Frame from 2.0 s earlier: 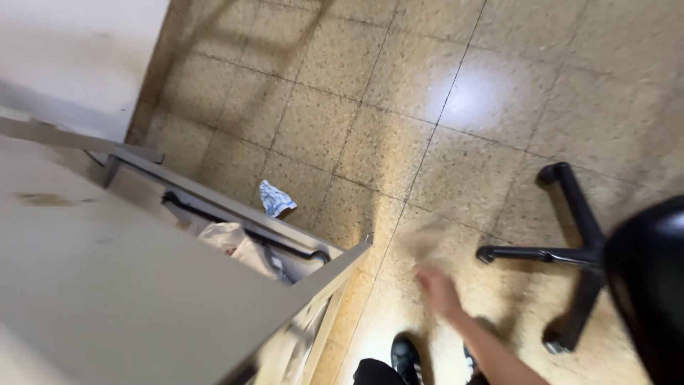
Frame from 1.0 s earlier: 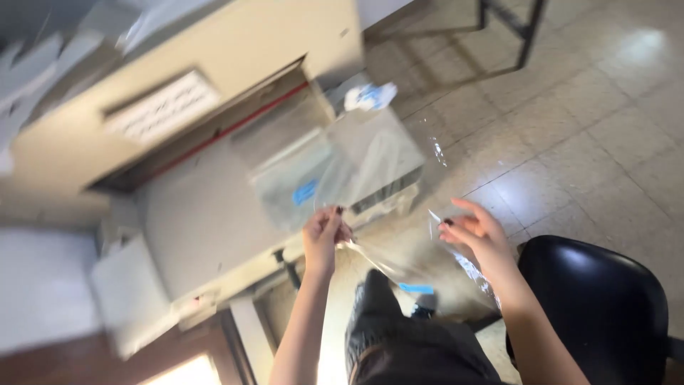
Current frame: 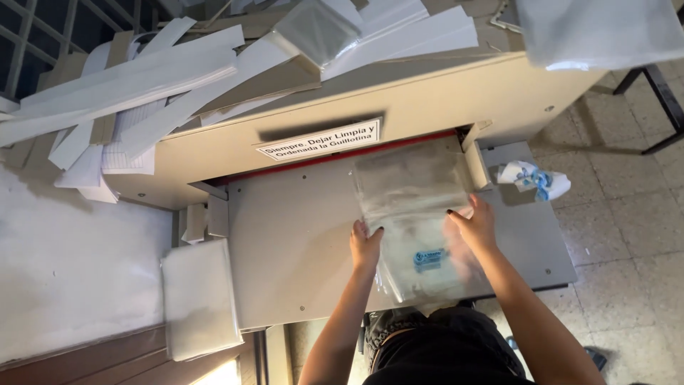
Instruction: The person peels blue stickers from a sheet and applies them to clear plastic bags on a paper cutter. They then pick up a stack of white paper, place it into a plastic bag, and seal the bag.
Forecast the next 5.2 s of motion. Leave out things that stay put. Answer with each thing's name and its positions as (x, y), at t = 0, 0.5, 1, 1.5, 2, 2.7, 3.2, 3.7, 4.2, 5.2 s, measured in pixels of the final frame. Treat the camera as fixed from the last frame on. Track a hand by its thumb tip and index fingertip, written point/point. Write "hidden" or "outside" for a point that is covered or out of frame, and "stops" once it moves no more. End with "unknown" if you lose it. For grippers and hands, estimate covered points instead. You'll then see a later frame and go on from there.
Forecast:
few clear plastic bags with blue logos: (411, 212) (420, 220) (407, 215) (394, 227) (392, 221) (406, 200) (388, 238) (387, 244) (387, 242) (402, 240)
thick whitish stack of plastic bags: (201, 299) (201, 299) (201, 299) (201, 299) (201, 299) (201, 299) (201, 299) (196, 289) (236, 255) (351, 252)
left hand: (382, 228)/(359, 222) (382, 218)/(365, 210) (344, 262)/(351, 254) (354, 273)/(349, 269) (346, 259)/(346, 257) (366, 257)/(363, 249) (289, 269)/(286, 258) (216, 296)/(215, 293) (250, 292)/(238, 275) (337, 255)/(305, 259)
right hand: (450, 213)/(471, 196) (451, 214)/(448, 212) (436, 225)/(434, 223) (475, 212)/(467, 205) (432, 217)/(430, 205) (473, 200)/(474, 192) (420, 207)/(419, 199) (417, 214)/(419, 209) (418, 212)/(416, 207) (411, 207)/(416, 210)

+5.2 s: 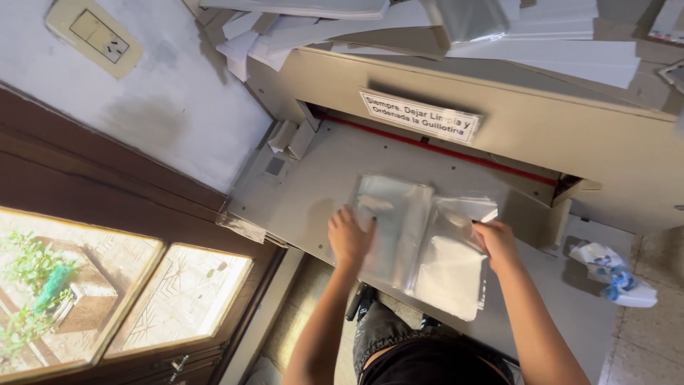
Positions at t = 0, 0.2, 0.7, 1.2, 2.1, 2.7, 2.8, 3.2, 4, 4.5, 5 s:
few clear plastic bags with blue logos: (444, 251) (391, 234) hidden hidden hidden hidden hidden hidden hidden hidden hidden
thick whitish stack of plastic bags: (391, 230) (382, 228) (382, 211) (376, 209) (362, 199) (372, 194) (374, 196) (377, 194) (368, 198) (376, 212) (357, 233)
left hand: (378, 222)/(351, 210) (364, 206)/(343, 213) (363, 219)/(363, 213) (352, 216)/(353, 200) (335, 203)/(336, 197) (353, 201)/(342, 193) (351, 199)/(344, 196) (335, 208)/(343, 191) (334, 211)/(336, 206) (330, 213)/(339, 201) (359, 195)/(362, 208)
right hand: (470, 226)/(473, 232) (419, 204)/(414, 209) (395, 214)/(408, 215) (383, 224)/(386, 216) (378, 206)/(379, 200) (375, 202)/(382, 199) (376, 205)/(385, 201) (371, 201)/(383, 192) (362, 202)/(374, 198) (405, 217)/(401, 204) (397, 238)/(395, 233)

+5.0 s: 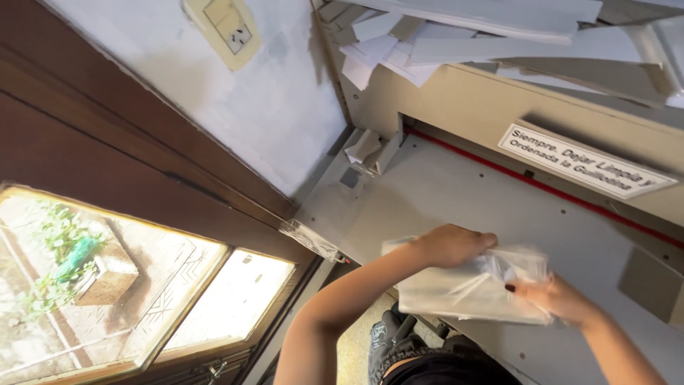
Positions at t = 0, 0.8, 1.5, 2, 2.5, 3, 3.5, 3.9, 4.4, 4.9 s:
thick whitish stack of plastic bags: (470, 283) (552, 304) (563, 323) (548, 325) (556, 303) (575, 301) (569, 318) (560, 319) (568, 325) (557, 333)
plain clear plastic wrapper bag: (312, 238) (346, 208) (449, 222) (491, 245) (483, 243) (471, 269) (457, 264) (451, 264) (452, 262) (469, 243)
left hand: (490, 245)/(481, 257) (370, 240)/(384, 228) (457, 269)/(459, 268) (494, 282)/(503, 277) (475, 293)/(488, 282) (491, 290)/(497, 284) (491, 270)/(487, 257) (497, 265)/(487, 256) (497, 265)/(490, 259) (513, 267)/(511, 265)
right hand: (510, 293)/(499, 283) (597, 359)/(561, 349) (601, 377)/(584, 373) (593, 371)/(580, 370) (590, 357)/(579, 351) (601, 360)/(609, 377) (594, 368)/(596, 370) (645, 368)/(615, 337) (541, 287)/(542, 258) (530, 283)/(516, 272)

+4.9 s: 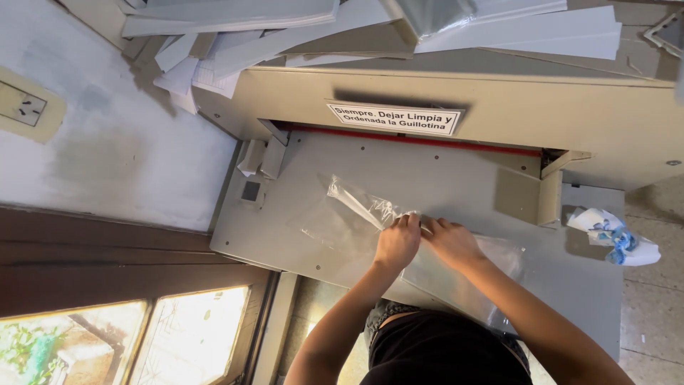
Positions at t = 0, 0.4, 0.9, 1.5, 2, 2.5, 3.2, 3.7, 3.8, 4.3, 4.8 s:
thick whitish stack of plastic bags: (465, 273) (454, 262) (432, 266) (422, 270) (413, 263) (408, 250) (409, 248) (405, 252) (405, 249) (409, 246) (409, 244)
plain clear plastic wrapper bag: (358, 222) (357, 207) (380, 187) (382, 182) (379, 180) (374, 174) (392, 169) (394, 172) (395, 171) (386, 170) (385, 178)
left hand: (415, 227)/(412, 226) (400, 242)/(401, 226) (378, 247)/(380, 244) (378, 241)/(375, 240) (373, 241)/(374, 240) (426, 265)/(424, 240) (426, 243)/(421, 218) (367, 217)/(366, 212) (367, 219)/(366, 215) (371, 232)/(372, 232) (376, 230)/(373, 231)
right hand: (433, 235)/(418, 230) (429, 220)/(416, 202) (434, 216)/(436, 209) (429, 218)/(440, 211) (435, 206)/(438, 204) (428, 200)/(431, 195) (437, 199)/(431, 197) (439, 219)/(436, 213) (439, 216)/(436, 209) (439, 211)/(437, 207) (429, 218)/(422, 210)

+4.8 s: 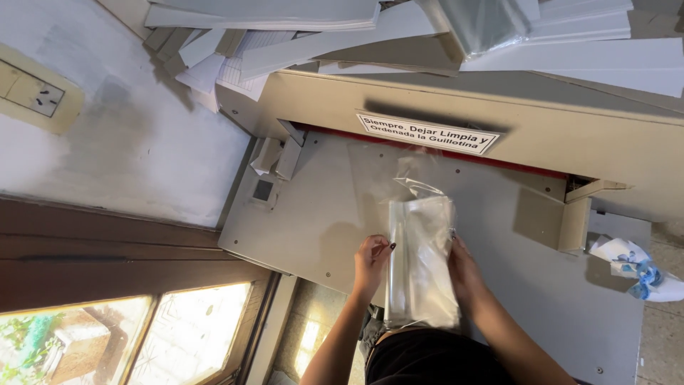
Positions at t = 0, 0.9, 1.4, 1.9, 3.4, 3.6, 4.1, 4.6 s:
thick whitish stack of plastic bags: (421, 262) (431, 258) (436, 242) (436, 233) (453, 259) (461, 256) stops
plain clear plastic wrapper bag: (401, 192) (421, 209) (415, 214) (426, 225) (455, 259) (473, 260) (466, 259) (464, 256)
left hand: (389, 246)/(386, 247) (397, 241)/(395, 241) (411, 254)/(403, 245) (434, 254)/(434, 252) (453, 257)/(460, 235) (474, 257)/(478, 236) (421, 242)/(404, 226) (397, 239)/(398, 237)
right hand: (444, 237)/(437, 228) (447, 252)/(452, 252) (497, 276)/(478, 274) (465, 259)/(469, 260) (564, 256)/(505, 256) (574, 301)/(587, 273) (521, 311)/(530, 303) (514, 295)/(515, 291)

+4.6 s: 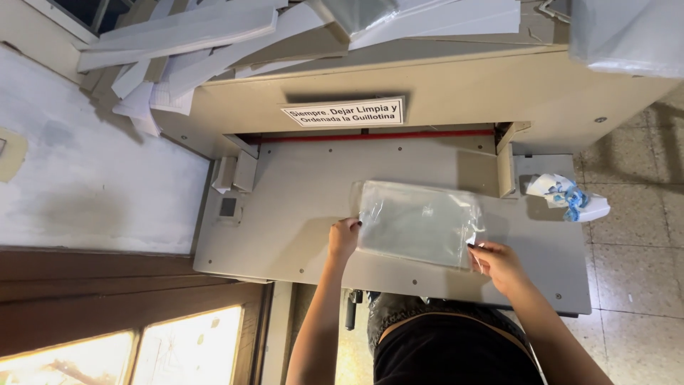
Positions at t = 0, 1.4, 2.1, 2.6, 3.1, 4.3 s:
thick whitish stack of plastic bags: (417, 224) (429, 227) (429, 231) (410, 232) (391, 229) (323, 227)
plain clear plastic wrapper bag: (419, 224) (424, 227) (424, 231) (405, 232) (391, 229) (323, 227)
left hand: (359, 223)/(360, 222) (374, 237)/(373, 243) (467, 250)/(455, 244) (449, 243)/(444, 246) (443, 278)/(435, 272) (338, 301)/(336, 305)
right hand: (468, 246)/(470, 244) (478, 222)/(481, 227) (485, 230)/(501, 225) (456, 238)/(457, 234) (435, 245)/(434, 241) (368, 223)/(369, 213)

